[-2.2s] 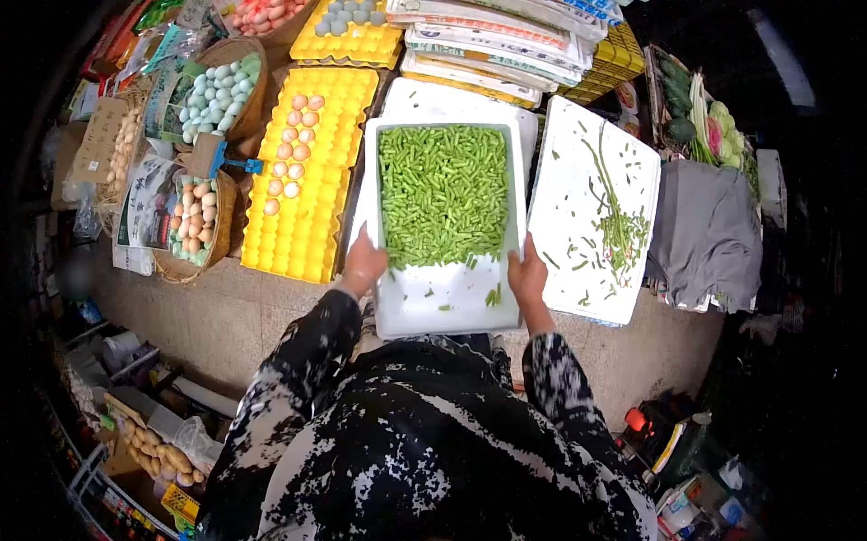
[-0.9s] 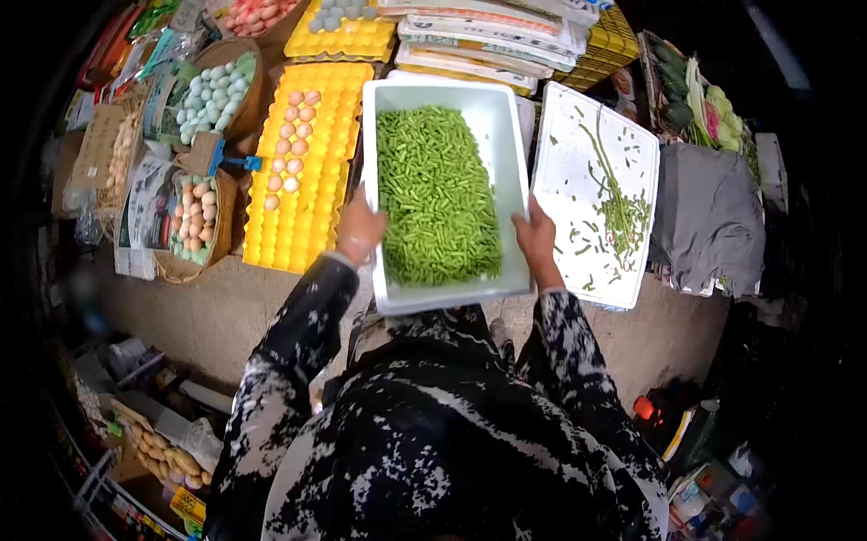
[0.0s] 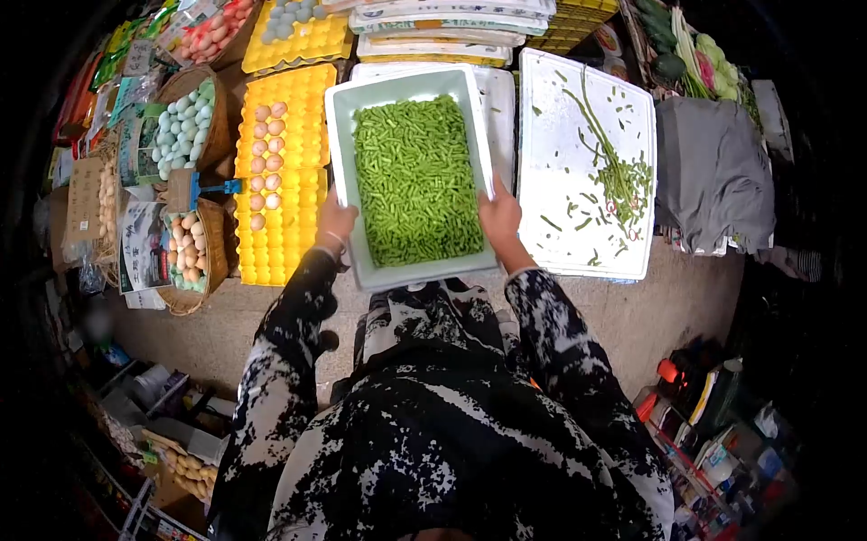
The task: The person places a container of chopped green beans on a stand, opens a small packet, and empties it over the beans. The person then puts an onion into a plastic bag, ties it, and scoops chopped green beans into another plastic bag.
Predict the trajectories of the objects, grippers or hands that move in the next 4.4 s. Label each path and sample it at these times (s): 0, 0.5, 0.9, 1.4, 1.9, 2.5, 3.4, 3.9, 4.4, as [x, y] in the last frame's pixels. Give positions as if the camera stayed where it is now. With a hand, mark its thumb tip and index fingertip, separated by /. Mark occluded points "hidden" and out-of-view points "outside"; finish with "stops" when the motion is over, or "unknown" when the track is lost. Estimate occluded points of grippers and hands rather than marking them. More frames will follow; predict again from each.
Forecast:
white plastic tub of chopped green beans: [413, 179] [425, 179] [425, 195] stops
clear plastic bag: hidden hidden hidden hidden hidden [619, 446] [615, 447] [600, 444] [602, 450]
left hand: [354, 210]/[351, 186] [380, 211]/[353, 183] [405, 320]/[406, 313] [413, 291]/[416, 285] [443, 348]/[438, 342] [526, 406]/[521, 398] [522, 395]/[518, 388] [462, 386]/[462, 381] [487, 391]/[487, 385]
right hand: [485, 196]/[495, 171] [530, 259]/[532, 255] [492, 408]/[494, 409] [544, 418]/[551, 408] [581, 453]/[579, 451] [609, 457]/[611, 455] [620, 457]/[617, 457] [613, 456]/[612, 454] [608, 458]/[616, 456]

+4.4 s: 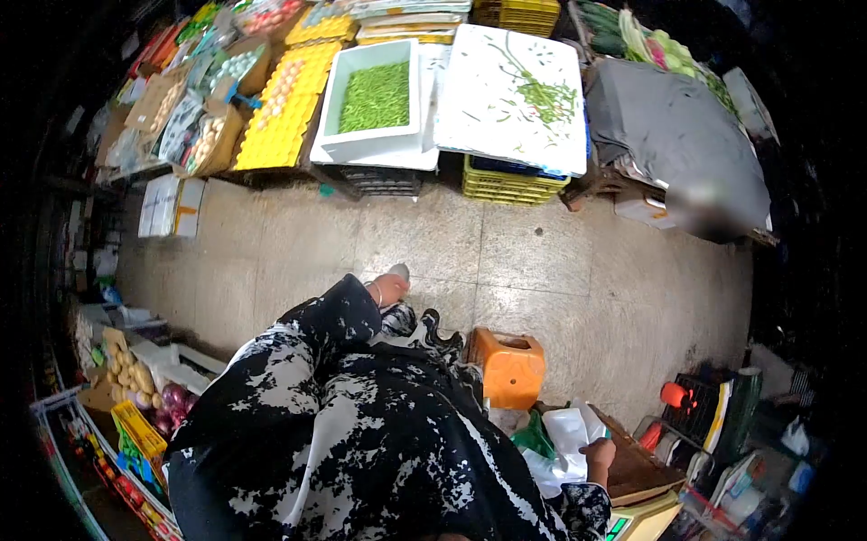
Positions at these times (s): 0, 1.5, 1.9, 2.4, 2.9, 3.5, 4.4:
clear plastic bag: [569, 440] [361, 192] [389, 178] [398, 165] [352, 109] [364, 117] [372, 79]
left hand: [402, 293]/[405, 290] [329, 186]/[329, 172] [362, 165]/[360, 161] [383, 146]/[386, 145] [343, 131]/[351, 128] [360, 124]/[370, 138] [378, 96]/[371, 92]
right hand: [580, 452]/[591, 450] [395, 165]/[399, 173] [453, 138]/[455, 137] [414, 176]/[420, 177] [364, 77]/[354, 85] unknown

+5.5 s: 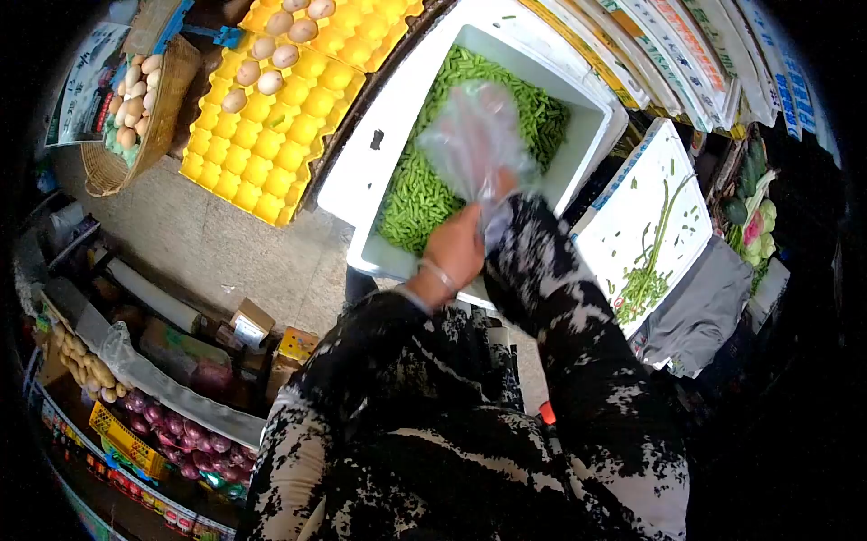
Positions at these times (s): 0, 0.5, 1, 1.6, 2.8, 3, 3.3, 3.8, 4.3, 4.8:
clear plastic bag: [477, 146] [488, 147] [477, 148] [511, 193] [477, 97] hidden hidden hidden hidden hidden
left hand: [476, 232]/[485, 207] [473, 236]/[480, 210] [485, 215]/[491, 199] [508, 265]/[519, 244] [465, 206]/[466, 171] [418, 193]/[423, 166] [395, 190]/[372, 163] [395, 184]/[376, 155] [397, 185]/[380, 156] [389, 180]/[384, 158]

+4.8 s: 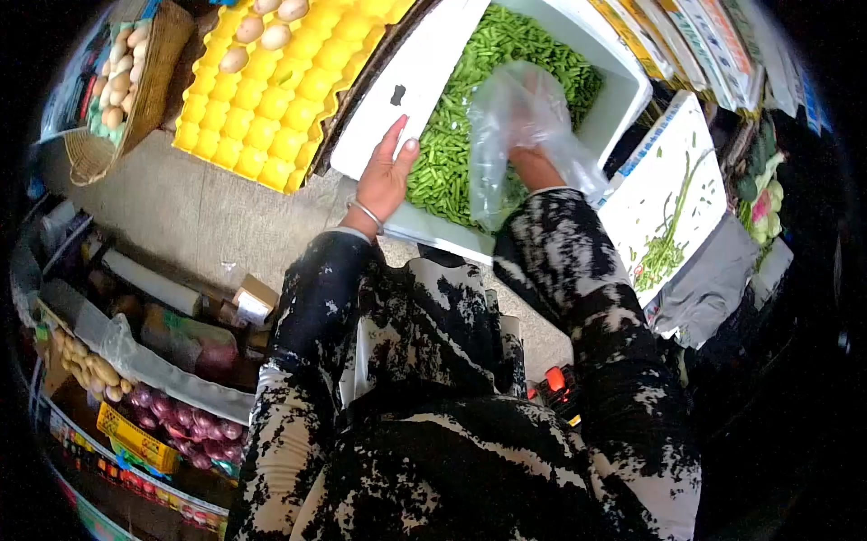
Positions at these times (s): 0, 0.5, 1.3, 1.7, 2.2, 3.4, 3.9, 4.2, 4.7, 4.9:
clear plastic bag: hidden hidden [519, 200] [579, 203] [484, 175] [534, 176] [534, 128] [537, 161] [560, 228] [568, 228]
left hand: [417, 146]/[408, 122] [415, 143]/[404, 118] [413, 141]/[404, 118] [417, 137]/[387, 110] [393, 158]/[382, 150] [392, 162]/[382, 156] [472, 108]/[461, 89] [474, 104]/[466, 89] [480, 89]/[478, 80] [481, 89]/[479, 78]

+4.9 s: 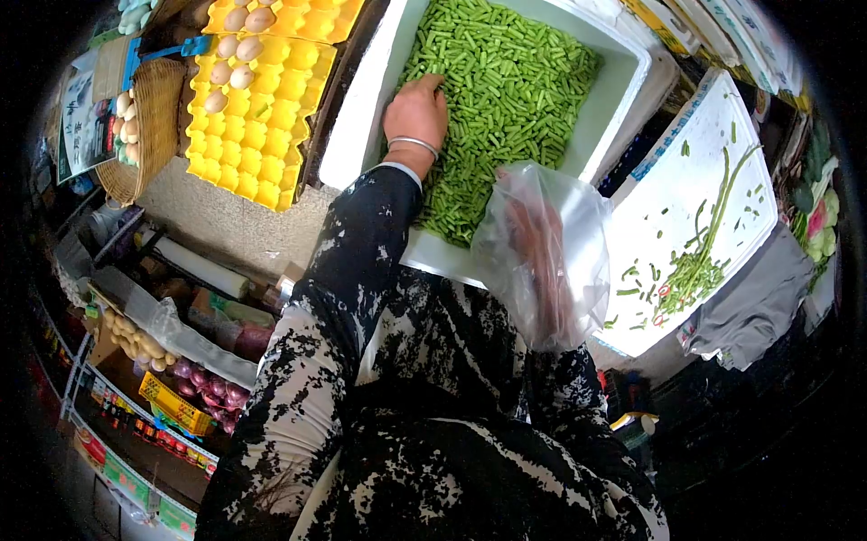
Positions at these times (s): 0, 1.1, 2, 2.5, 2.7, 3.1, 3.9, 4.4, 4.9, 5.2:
white plastic tub of chopped green beans: [496, 127] [496, 127] [475, 144] [474, 128] stops
clear plastic bag: [542, 250] [614, 302] [497, 252] [515, 174] [505, 134] [507, 150] [489, 150] [504, 73] [498, 217] [512, 200]
left hand: [440, 92]/[438, 80] [388, 144]/[383, 139] [381, 217]/[353, 168] [369, 212]/[354, 167] stops
right hand: [530, 208]/[518, 192] [590, 259]/[587, 234] [470, 199]/[501, 178] [487, 146]/[517, 126] [459, 102]/[487, 78] [478, 101]/[500, 77] [462, 122]/[484, 102] [477, 38]/[500, 35] [479, 207]/[486, 186] [507, 152]/[529, 145]

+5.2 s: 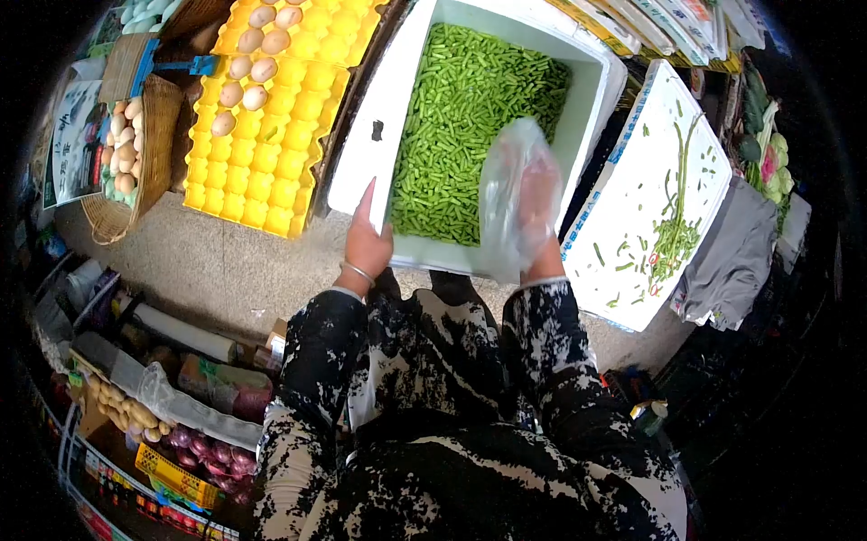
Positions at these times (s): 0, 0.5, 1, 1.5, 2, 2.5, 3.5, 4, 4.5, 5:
clear plastic bag: [520, 195] [497, 84] [520, 142] [495, 219] [499, 226] [511, 225] [464, 176] [500, 147] [473, 177] [499, 178]
small green bean piece: hidden hidden hidden [450, 145] [451, 162] [469, 159] hidden hidden hidden hidden
left hand: [387, 226]/[372, 183] [385, 224]/[371, 182] [391, 223]/[372, 180] [430, 180]/[421, 168] [444, 184]/[435, 173] [445, 186]/[444, 179] [378, 228]/[366, 217] [394, 235]/[375, 213] stops
right hand: [513, 152]/[525, 147] [474, 50]/[489, 50] [506, 103]/[501, 98] [479, 186]/[465, 172] [498, 210]/[483, 191] [512, 209]/[499, 190] [447, 180]/[458, 159] [478, 147]/[488, 134] [445, 186]/[441, 160] [465, 191]/[458, 173]

